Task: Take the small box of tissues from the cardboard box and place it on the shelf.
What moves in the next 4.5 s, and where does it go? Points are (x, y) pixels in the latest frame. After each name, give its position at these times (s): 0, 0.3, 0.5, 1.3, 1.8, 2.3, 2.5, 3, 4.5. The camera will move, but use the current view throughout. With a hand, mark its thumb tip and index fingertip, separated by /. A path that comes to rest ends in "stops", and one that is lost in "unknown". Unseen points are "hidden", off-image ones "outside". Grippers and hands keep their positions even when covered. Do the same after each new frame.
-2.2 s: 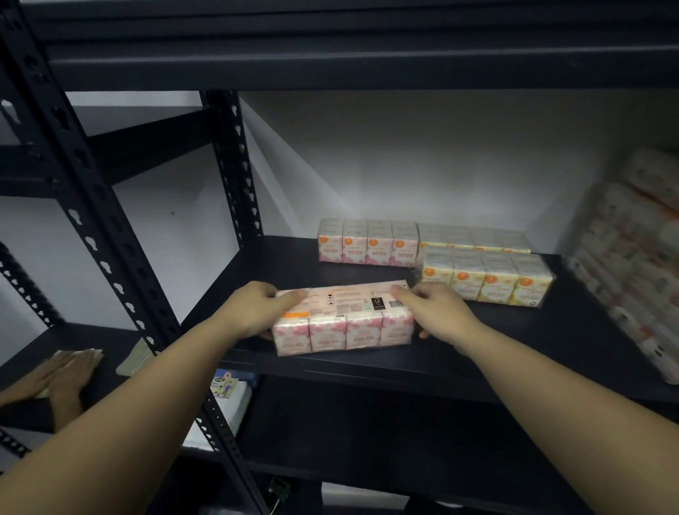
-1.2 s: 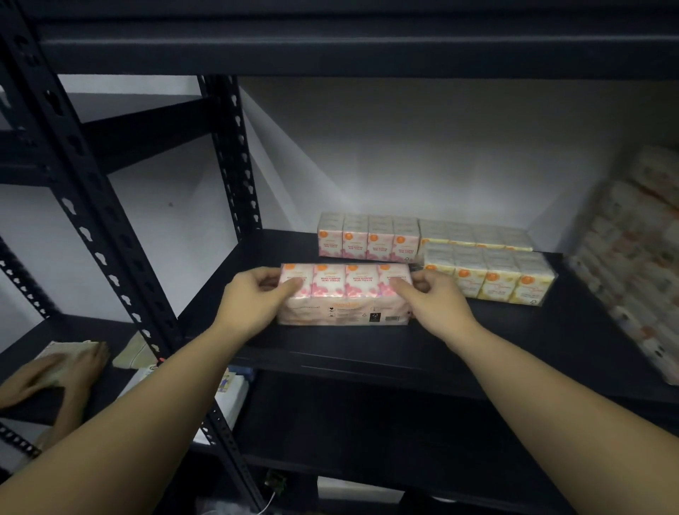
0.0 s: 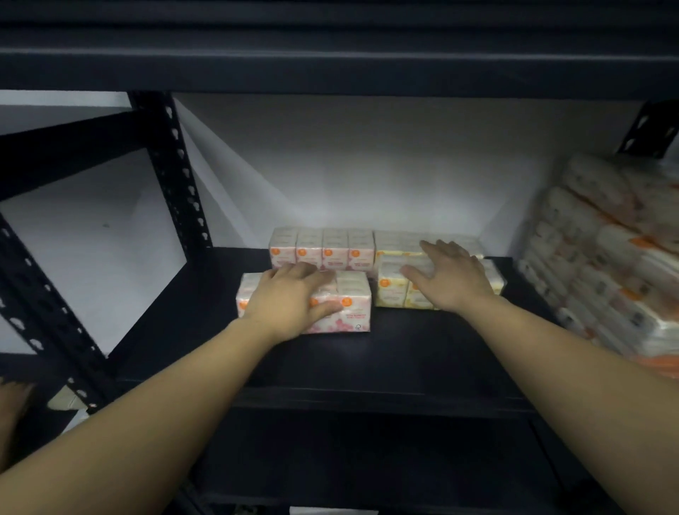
pink tissue multipack: (306, 303) (315, 278) (318, 273) (324, 268) (325, 265) (325, 263) (322, 264) (293, 273) (293, 273)
left hand: (339, 300)/(333, 269) (341, 279)/(341, 251) (344, 274)/(343, 247) (354, 264)/(342, 237) (353, 286)/(343, 231) (351, 283)/(343, 229) (351, 283)/(343, 229) (335, 333)/(325, 280) outside
right hand: (404, 265)/(423, 241) (402, 263)/(416, 241) (400, 264)/(414, 240) (391, 255)/(397, 239) (389, 291)/(398, 234) (387, 287)/(395, 232) (385, 287)/(392, 232) (367, 333)/(381, 297) outside

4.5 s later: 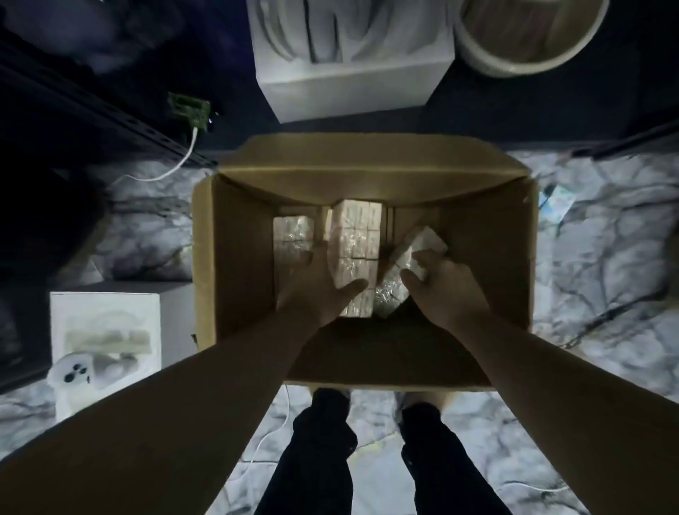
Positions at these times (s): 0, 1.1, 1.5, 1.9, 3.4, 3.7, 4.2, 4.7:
pink tissue multipack: hidden (384, 259) (405, 276) (481, 235) hidden hidden hidden hidden
yellow tissue multipack: (356, 256) (340, 259) (337, 276) (287, 249) hidden hidden hidden hidden
left hand: (367, 280)/(327, 236) (336, 283)/(326, 275) (323, 280)/(314, 273) (221, 295)/(229, 289) unknown
right hand: (403, 270)/(411, 254) (366, 262)/(401, 239) (389, 289)/(412, 254) (467, 332)/(521, 143) unknown

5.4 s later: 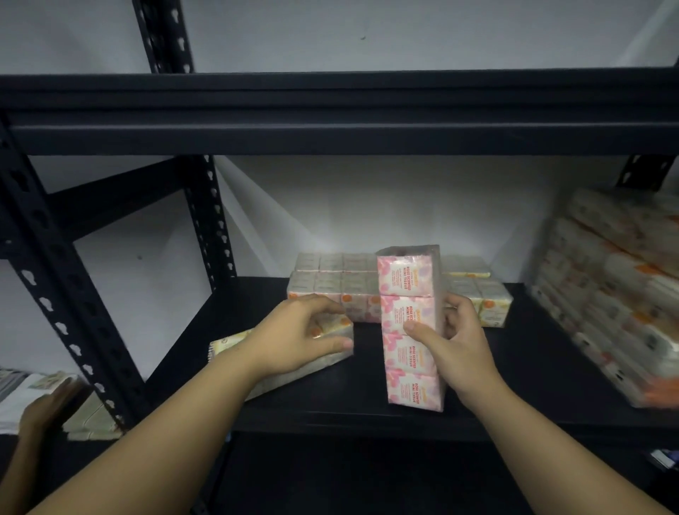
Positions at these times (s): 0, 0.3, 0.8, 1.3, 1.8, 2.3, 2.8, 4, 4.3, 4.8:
pink tissue multipack: (411, 328) (438, 319) (484, 375) (512, 393) (488, 390) (479, 383) (423, 351) (336, 324) stops
yellow tissue multipack: (281, 354) (282, 352) (282, 352) (282, 352) (282, 352) (282, 352) (232, 361) (258, 382) (339, 375) (427, 332)
left hand: (352, 344)/(347, 308) (409, 273)/(384, 233) (432, 357)/(428, 316) (450, 355)/(424, 318) (482, 401)/(453, 348) (398, 345)/(378, 300) (292, 360)/(261, 327) (323, 403)/(311, 342) (386, 381)/(363, 337) (443, 279)/(381, 265)
right hand: (403, 328)/(432, 298) (428, 320)/(450, 288) (458, 382)/(459, 329) (495, 378)/(512, 338) (490, 353)/(505, 320) (453, 380)/(457, 329) (392, 343)/(410, 310) (341, 332)/(348, 330) (426, 319)/(419, 338) (403, 365)/(429, 300)

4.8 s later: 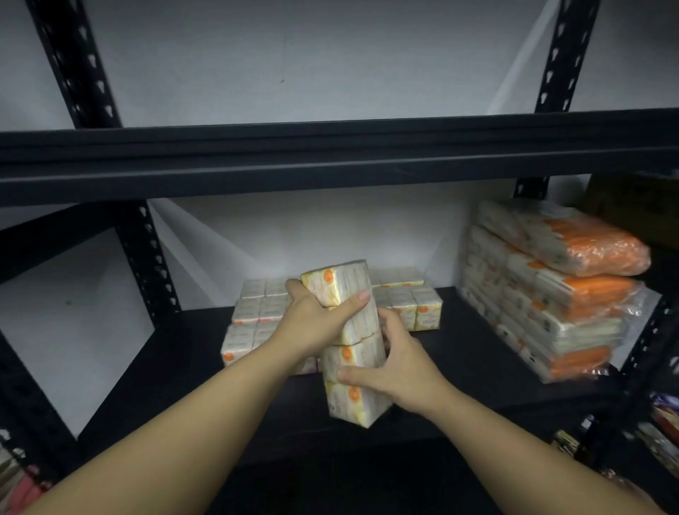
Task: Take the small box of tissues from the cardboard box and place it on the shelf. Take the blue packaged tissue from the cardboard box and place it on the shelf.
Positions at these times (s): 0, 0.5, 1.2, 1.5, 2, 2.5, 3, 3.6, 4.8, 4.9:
pink tissue multipack: (265, 345) (265, 345) (265, 345) (289, 348) (285, 345) (283, 344) (285, 345) (282, 347) hidden hidden
yellow tissue multipack: (349, 342) (363, 347) (420, 349) (424, 369) (414, 358) (405, 341) (401, 334) (402, 336) hidden hidden
left hand: (368, 292)/(315, 284) (356, 308)/(321, 267) (393, 344)/(363, 295) (350, 354)/(327, 318) (318, 354)/(300, 310) (311, 353)/(299, 309) (310, 349)/(286, 298) (299, 348)/(276, 305) outside outside
right hand: (338, 377)/(360, 313) (363, 371)/(355, 305) (410, 363)/(400, 308) (418, 388)/(404, 332) (403, 372)/(398, 319) (384, 351)/(387, 310) (381, 335)/(394, 290) (373, 338)/(389, 301) outside outside

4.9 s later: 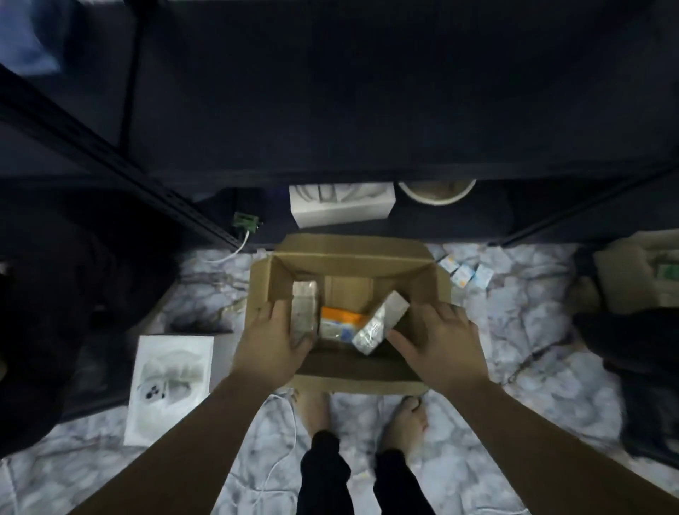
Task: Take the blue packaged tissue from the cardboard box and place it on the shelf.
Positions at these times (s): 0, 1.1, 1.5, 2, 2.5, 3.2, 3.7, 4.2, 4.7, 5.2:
blue tissue multipack: (304, 310) (308, 310) (322, 306) (323, 270) (473, 261) hidden hidden hidden hidden hidden
blue tissue multipack: (381, 322) (379, 320) (374, 312) (400, 278) outside hidden hidden hidden hidden hidden
left hand: (306, 336)/(289, 311) (323, 298)/(305, 297) (330, 303)/(307, 287) (337, 271)/(304, 230) unknown
right hand: (389, 331)/(413, 311) (367, 316)/(379, 317) (363, 317)/(384, 306) (388, 311)/(413, 260) unknown

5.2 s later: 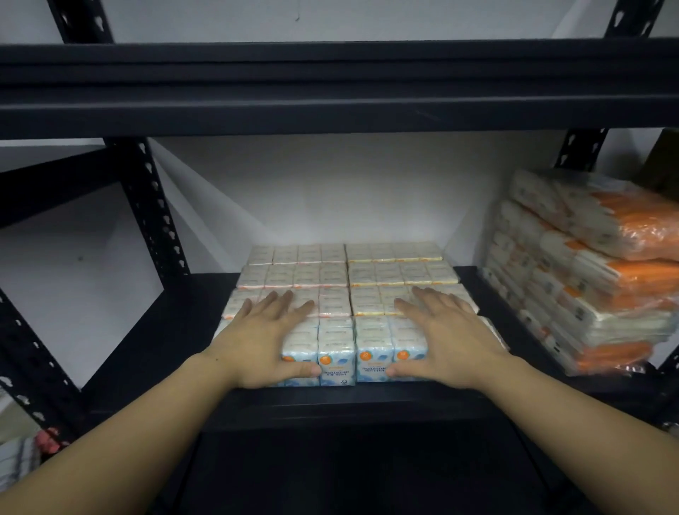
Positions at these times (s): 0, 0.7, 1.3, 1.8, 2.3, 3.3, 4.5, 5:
pink tissue multipack: (293, 276) (293, 276) (293, 276) (293, 276) (293, 276) (297, 274) (323, 276) (322, 276)
yellow tissue multipack: (403, 274) (403, 274) (403, 274) (403, 274) (403, 274) (403, 274) (425, 267) (426, 267)
pink tissue multipack: (287, 303) (287, 303) (287, 303) (292, 300) (319, 301) stops
yellow tissue multipack: (413, 301) (413, 301) (413, 301) (414, 299) (441, 297) (447, 295) stops
blue tissue multipack: (281, 353) (284, 348) (285, 349) (293, 350) (323, 350) (332, 350) stops
blue tissue multipack: (430, 349) (426, 344) (427, 343) (433, 344) (463, 343) (477, 339) stops
pink tissue multipack: (297, 255) (297, 255) (297, 255) (297, 255) (297, 255) (297, 255) (322, 249) (323, 249)
yellow tissue multipack: (395, 253) (395, 253) (395, 253) (395, 253) (395, 253) (395, 253) (411, 246) (413, 244)
left hand: (320, 371)/(314, 298) (320, 362)/(309, 291) (259, 319)/(244, 295) (258, 315)/(252, 298) (285, 312)/(264, 289) (279, 272)/(270, 262) (320, 264)/(309, 256) (255, 252)/(286, 267)
right hand: (385, 367)/(395, 295) (381, 357)/(395, 290) (307, 361)/(337, 292) (333, 366)/(350, 295) (368, 359)/(380, 295) (332, 286)/(353, 260) (330, 292)/(355, 261) (330, 291)/(358, 262)

